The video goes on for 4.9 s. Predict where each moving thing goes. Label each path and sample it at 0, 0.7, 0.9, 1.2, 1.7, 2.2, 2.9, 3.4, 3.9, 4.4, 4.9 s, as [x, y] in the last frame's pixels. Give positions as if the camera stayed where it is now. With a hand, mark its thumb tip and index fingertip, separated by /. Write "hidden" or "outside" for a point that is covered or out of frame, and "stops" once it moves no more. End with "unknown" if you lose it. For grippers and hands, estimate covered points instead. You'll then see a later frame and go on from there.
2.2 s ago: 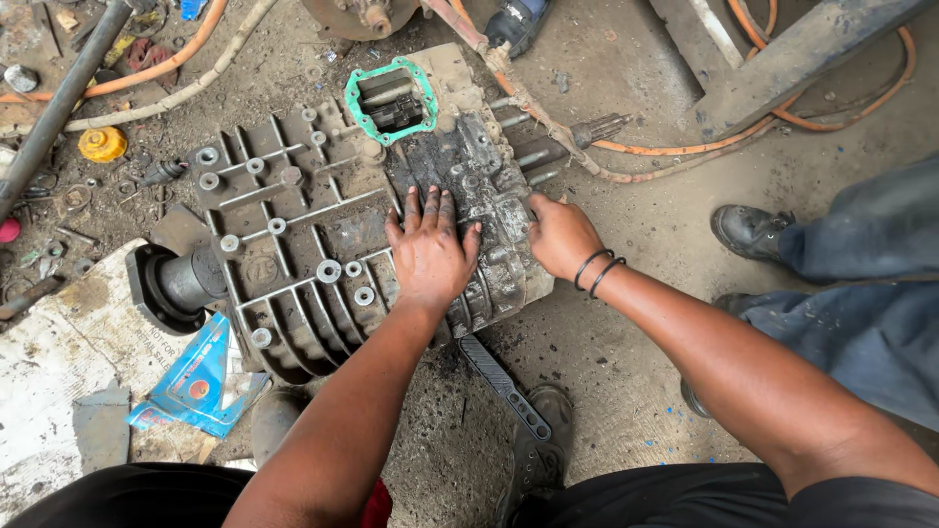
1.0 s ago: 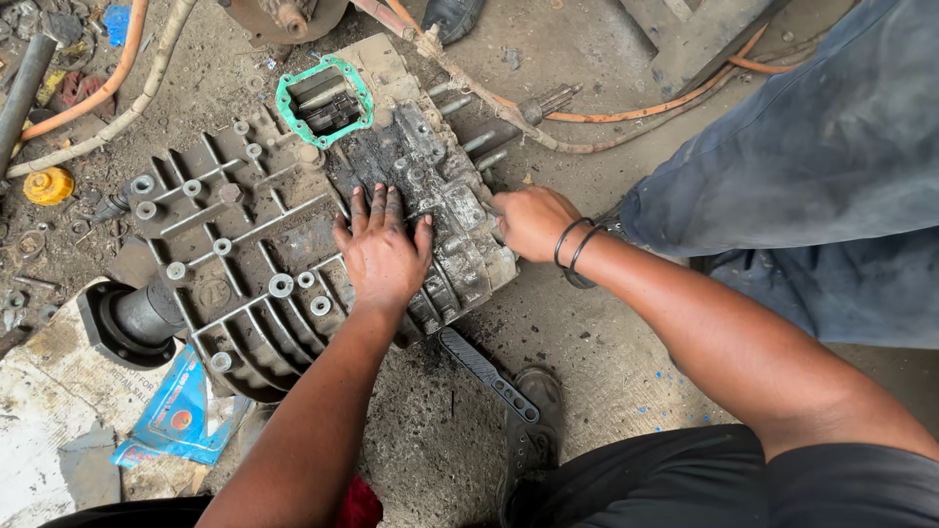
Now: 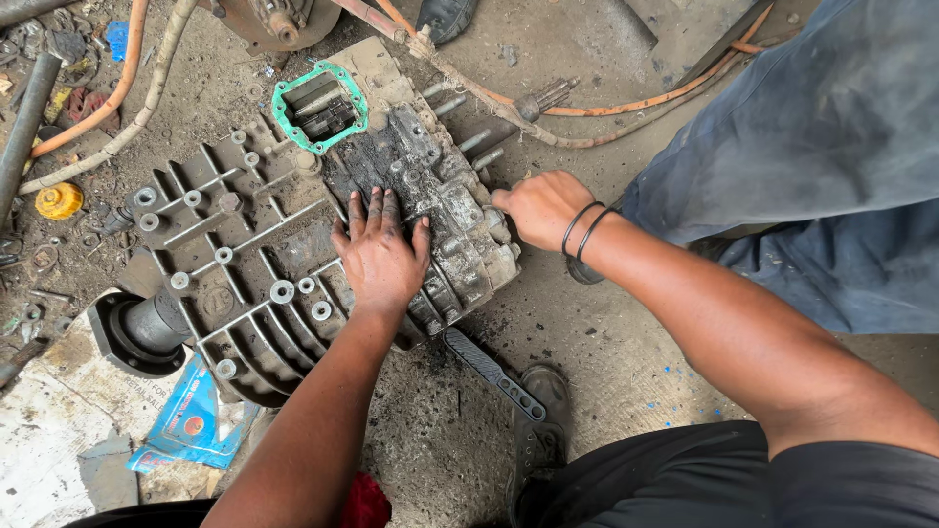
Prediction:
small metal scraper blade: [491, 205] hidden hidden hidden [490, 196] [493, 203] [498, 215] [493, 221] [505, 181] [503, 197] [491, 180]
right hand: [528, 214]/[506, 205] [484, 199]/[494, 203] [481, 199]/[491, 201] [487, 203]/[494, 204] [490, 195]/[501, 199] [508, 210]/[515, 217] [499, 216]/[509, 221] [493, 220]/[502, 227] [534, 191]/[523, 186] [515, 193]/[524, 197] [502, 181]/[511, 185]

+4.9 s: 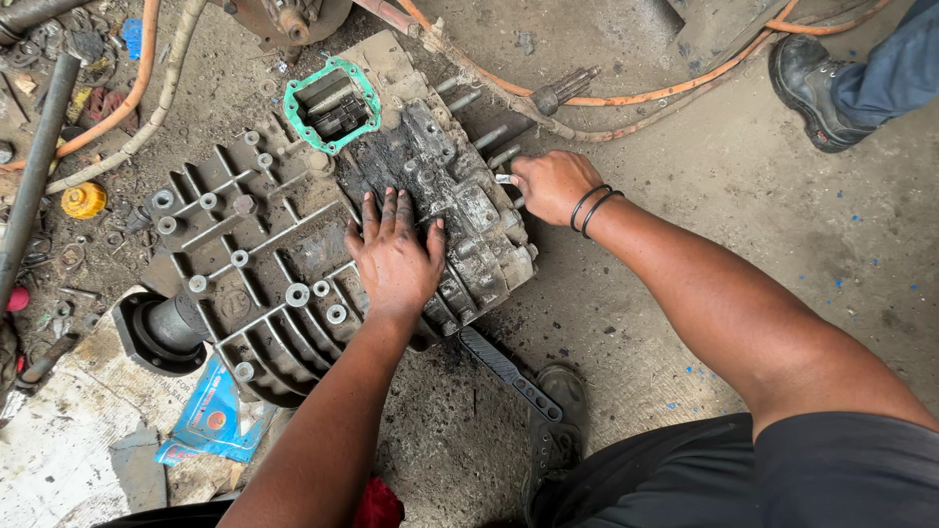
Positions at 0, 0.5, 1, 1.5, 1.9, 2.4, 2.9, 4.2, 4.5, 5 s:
small metal scraper blade: [508, 179] [503, 184] [508, 198] [502, 182] [508, 185] [501, 189] [510, 191] [500, 186] [504, 203] [503, 205]
right hand: [518, 180]/[528, 183] [516, 188]/[528, 194] [520, 193]/[534, 202] [517, 190]/[525, 194] [522, 189]/[529, 196] [521, 192]/[527, 199] [522, 194]/[532, 199] [535, 193]/[521, 182] [527, 200]/[519, 198] [533, 204]/[523, 205]

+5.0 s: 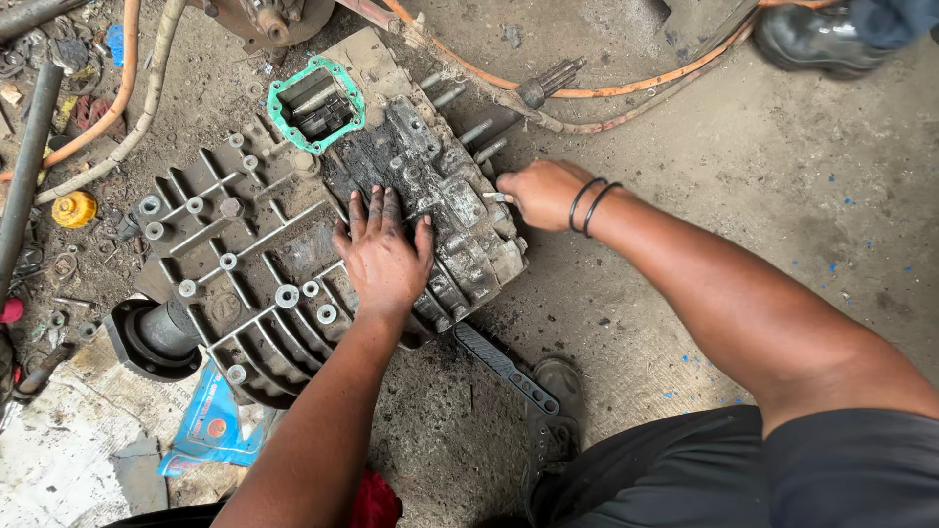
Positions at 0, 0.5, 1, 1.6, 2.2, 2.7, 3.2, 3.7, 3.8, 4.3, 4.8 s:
small metal scraper blade: [496, 197] [504, 194] [513, 163] [494, 177] [511, 161] [493, 188] [495, 178] [496, 166] [496, 193] [501, 172] [492, 173]
right hand: [526, 195]/[517, 196] [523, 190]/[519, 193] [541, 175]/[531, 174] [518, 180]/[519, 184] [536, 164]/[527, 160] [519, 182]/[519, 187] [511, 184]/[507, 184] [514, 173]/[518, 174] [511, 190]/[508, 188] [521, 188]/[516, 188] [513, 176]/[517, 183]

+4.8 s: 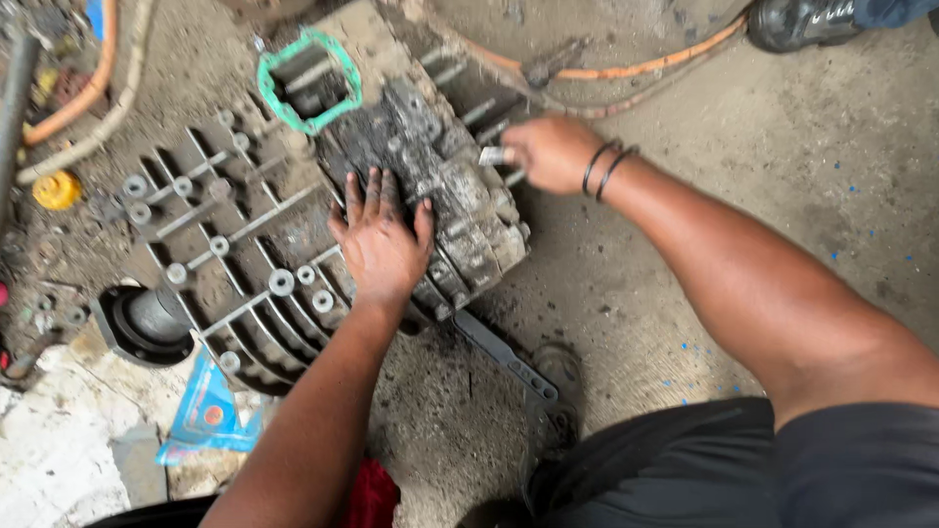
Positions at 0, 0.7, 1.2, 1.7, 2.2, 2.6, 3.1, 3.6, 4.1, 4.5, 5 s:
small metal scraper blade: [494, 155] [499, 179] [498, 177] [495, 167] [492, 170] [496, 153] [481, 153] [486, 165] [488, 153] [494, 172] [489, 136]
right hand: [516, 159]/[520, 166] [516, 178]/[519, 180] [518, 176]/[516, 178] [514, 168]/[516, 169] [515, 171]/[513, 170] [518, 155]/[516, 158] [513, 159]/[510, 159] [518, 154]/[509, 161] [523, 157]/[510, 155] [500, 171]/[510, 176] [508, 141]/[512, 147]

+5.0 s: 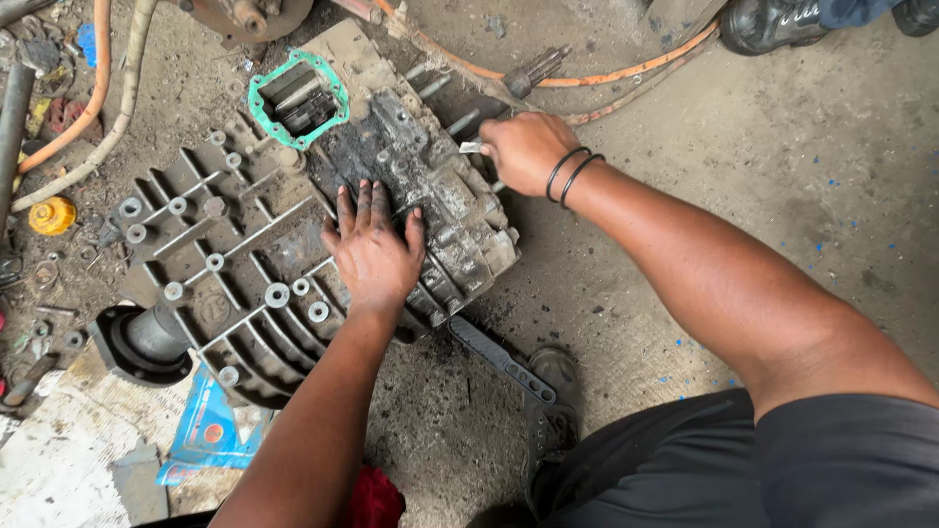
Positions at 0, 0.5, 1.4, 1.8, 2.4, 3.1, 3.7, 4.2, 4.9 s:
small metal scraper blade: [472, 147] [480, 182] [481, 175] [470, 178] [476, 182] [480, 183] [482, 177] [483, 172] [486, 180]
right hand: [491, 150]/[496, 156] [485, 180]/[494, 185] [504, 179]/[498, 179] [498, 179]/[486, 179] [489, 183]/[489, 183] [511, 182]/[491, 182] [511, 158]/[506, 149] [524, 172]/[507, 169] [517, 173]/[501, 163]

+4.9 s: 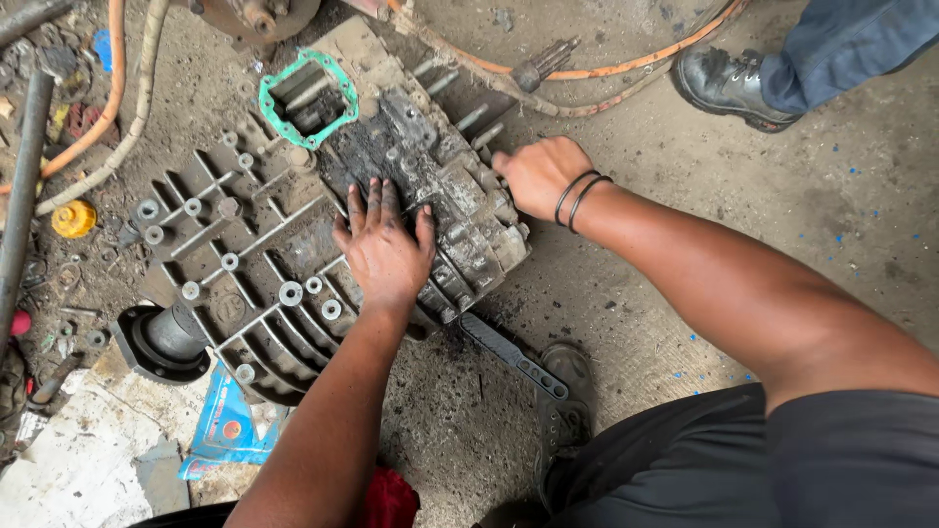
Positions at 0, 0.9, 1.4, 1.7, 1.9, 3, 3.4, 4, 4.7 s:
small metal scraper blade: [494, 176] [493, 148] [490, 159] [482, 169] [484, 171] [496, 184] [497, 164] [504, 171] [496, 175]
right hand: [526, 169]/[510, 159] [530, 151]/[516, 150] [530, 166]/[518, 168] [516, 172]/[505, 166] [521, 181]/[507, 178] [510, 187]/[510, 186] [520, 167]/[519, 176] [521, 169]/[516, 172] [500, 158]/[517, 158]

